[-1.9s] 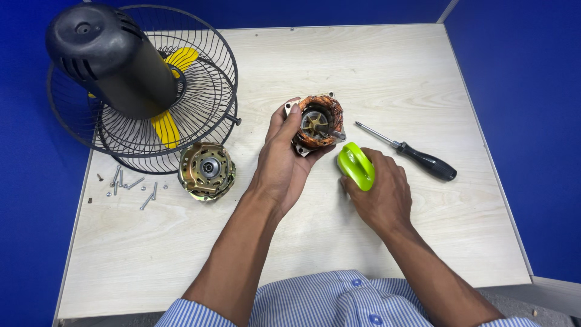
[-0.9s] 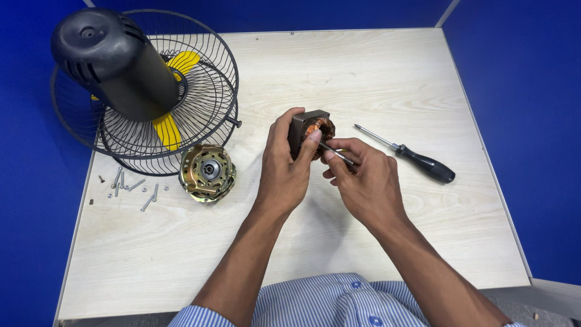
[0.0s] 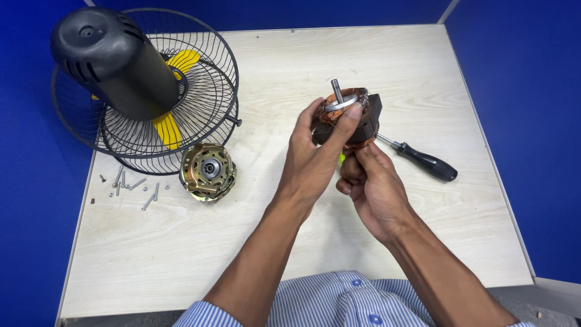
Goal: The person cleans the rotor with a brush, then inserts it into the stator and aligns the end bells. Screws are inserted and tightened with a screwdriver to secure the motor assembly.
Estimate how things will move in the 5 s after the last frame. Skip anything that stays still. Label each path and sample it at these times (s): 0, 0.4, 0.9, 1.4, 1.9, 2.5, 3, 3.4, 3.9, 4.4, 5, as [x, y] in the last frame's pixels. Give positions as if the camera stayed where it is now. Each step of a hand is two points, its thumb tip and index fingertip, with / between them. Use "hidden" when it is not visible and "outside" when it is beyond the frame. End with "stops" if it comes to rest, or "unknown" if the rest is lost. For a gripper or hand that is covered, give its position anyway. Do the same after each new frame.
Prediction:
square stator with copper windings: [350, 119] [348, 119] [347, 121] [343, 127] [361, 139] [368, 126] [366, 123] [320, 110] [287, 141] [287, 147] [279, 133]
silver rotor with shaft: [342, 105] [342, 106] [340, 110] [338, 120] [357, 133] [368, 126] [368, 130] [348, 137] [345, 128] [354, 126] [354, 126]
left hand: [355, 115]/[323, 104] [357, 112]/[337, 108] [349, 116]/[338, 112] [376, 132]/[346, 122] [398, 138]/[367, 129] [417, 135]/[373, 112] [415, 132]/[370, 107] [317, 87]/[322, 105] [255, 110]/[293, 122] [278, 121]/[298, 138] [307, 151]/[263, 112]
right hand: [362, 141]/[346, 153] [358, 139]/[347, 156] [356, 143]/[340, 158] [355, 150]/[338, 161] [367, 135]/[350, 143] [371, 134]/[349, 133] [367, 144]/[348, 141] [368, 148]/[368, 180] [373, 142]/[352, 171] [373, 146]/[353, 166] [373, 145]/[354, 167]

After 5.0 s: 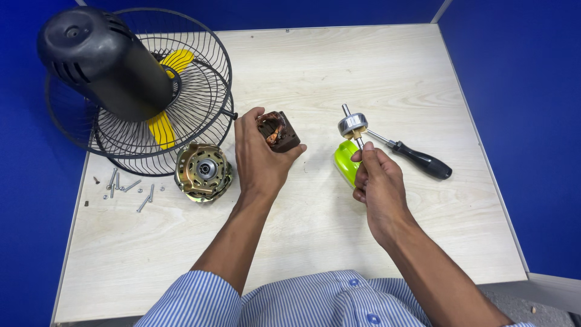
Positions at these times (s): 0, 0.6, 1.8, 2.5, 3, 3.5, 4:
silver rotor with shaft: [352, 125] [354, 124] [322, 128] [309, 136] [316, 142] [324, 144] [324, 149]
left hand: [305, 150]/[261, 111] [293, 159]/[265, 114] [334, 128]/[321, 124] [310, 132]/[303, 124] [324, 139]/[317, 138] [318, 144]/[321, 138] [329, 142]/[332, 147]
right hand: [371, 144]/[352, 166] [372, 142]/[354, 162] [328, 162]/[324, 164] [335, 187]/[360, 148] [341, 160]/[372, 125] [346, 157]/[377, 127] [343, 157]/[377, 126]

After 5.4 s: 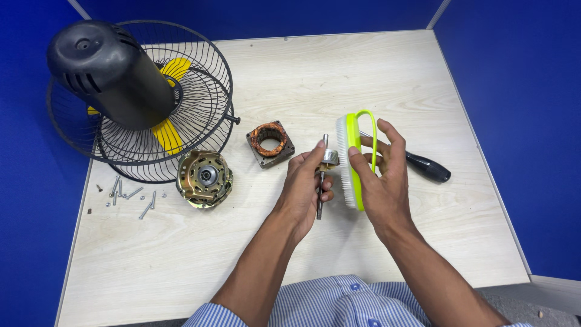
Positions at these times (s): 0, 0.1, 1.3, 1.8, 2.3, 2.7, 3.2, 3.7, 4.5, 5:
silver rotor with shaft: [327, 158] [328, 160] [328, 177] [329, 174] [326, 162] [325, 157] [313, 154] [315, 153] [317, 154] [309, 156]
lime green scrub brush: [354, 160] [349, 160] [354, 149] [359, 149] [353, 154] [351, 160] [343, 163] [346, 162] [349, 161] [342, 162]
left hand: [320, 144]/[322, 156] [324, 147]/[324, 156] [318, 157]/[326, 192] [317, 152]/[331, 187] [316, 137]/[329, 171] [326, 136]/[327, 158] [330, 142]/[319, 154] [319, 136]/[322, 148] [326, 134]/[315, 148] [314, 137]/[320, 159]
right hand: [351, 152]/[380, 123] [348, 153]/[373, 123] [340, 162]/[361, 125] [352, 155]/[376, 123] [350, 153]/[374, 122] [356, 152]/[372, 124] [342, 155]/[357, 125] [341, 156]/[350, 135] [346, 153]/[351, 133] [338, 155]/[344, 134]

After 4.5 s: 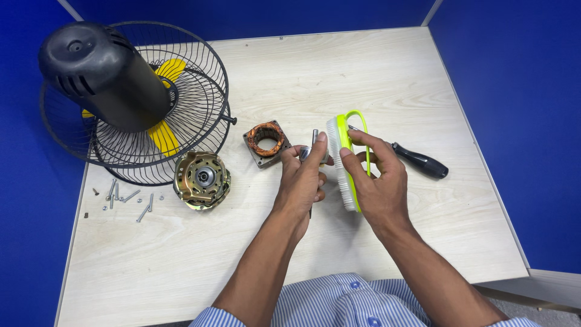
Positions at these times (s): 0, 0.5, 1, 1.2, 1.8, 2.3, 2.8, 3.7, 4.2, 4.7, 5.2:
silver rotor with shaft: [313, 154] [305, 157] [319, 159] [315, 159] [323, 159] [332, 162] [301, 151] [308, 148] [307, 148] [296, 146] [300, 147]
lime green scrub brush: [346, 161] [339, 162] [346, 161] [348, 158] [354, 159] [361, 153] [347, 159] [341, 154] [349, 151] [381, 151] [364, 163]
left hand: [322, 135]/[312, 149] [310, 138]/[317, 160] [302, 139]/[325, 165] [304, 136]/[307, 155] [311, 137]/[320, 147] [328, 141]/[335, 156] [317, 133]/[305, 139] [324, 140]/[305, 133] [325, 140]/[306, 133] [310, 134]/[297, 135] [298, 132]/[304, 137]
right hand: [342, 153]/[347, 133] [334, 156]/[340, 134] [339, 154]/[346, 135] [341, 151]/[347, 133] [344, 152]/[350, 135] [352, 146]/[357, 129] [345, 151]/[346, 135] [335, 157]/[343, 139] [339, 158]/[347, 139] [366, 160]/[377, 143] [357, 181]/[360, 162]

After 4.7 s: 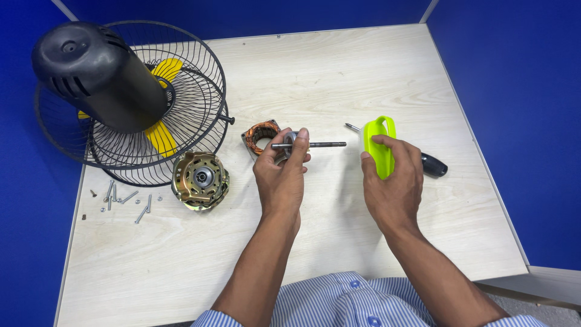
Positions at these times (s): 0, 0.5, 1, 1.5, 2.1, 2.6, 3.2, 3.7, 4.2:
silver rotor with shaft: [294, 145] [298, 146] [299, 148] [318, 158] [318, 159] [323, 155] [326, 150] stops
lime green scrub brush: [379, 149] [361, 162] [368, 149] stops
left hand: [307, 132]/[295, 134] [296, 130]/[302, 136] [294, 132]/[300, 139] [322, 140]/[323, 153] [324, 139]/[325, 161] [331, 146]/[320, 144] [332, 147]/[309, 126] [348, 155]/[317, 131] [350, 153]/[313, 124]
right hand: [364, 159]/[375, 141] [355, 179]/[358, 161] [343, 161]/[357, 152] [327, 173]/[333, 159] [323, 173]/[330, 153] [333, 163]/[326, 161] [337, 162]/[322, 161] [335, 165]/[330, 156] [335, 163]/[325, 156]

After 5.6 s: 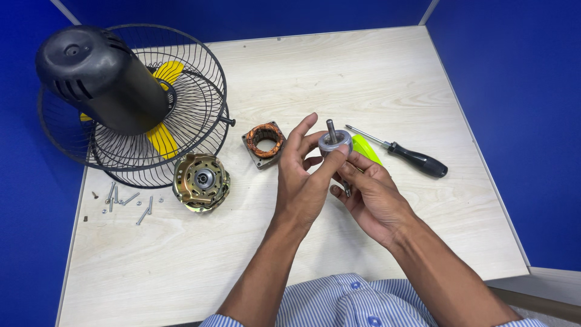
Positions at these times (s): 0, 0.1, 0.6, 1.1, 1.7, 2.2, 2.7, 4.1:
silver rotor with shaft: [334, 144] [333, 143] [333, 141] [332, 142] [334, 139] [333, 142] [309, 151] [314, 164]
left hand: [345, 150]/[316, 119] [353, 150]/[316, 116] [340, 147]/[318, 122] [350, 150]/[313, 118] [348, 150]/[309, 116] [340, 143]/[307, 117] [327, 150]/[305, 144] [258, 202]/[249, 193]
right hand: [338, 158]/[328, 153] [340, 158]/[326, 154] [339, 157]/[329, 150] [339, 156]/[326, 150] [340, 154]/[330, 151] [340, 159]/[332, 150] [324, 173]/[312, 163] [328, 184]/[328, 172]

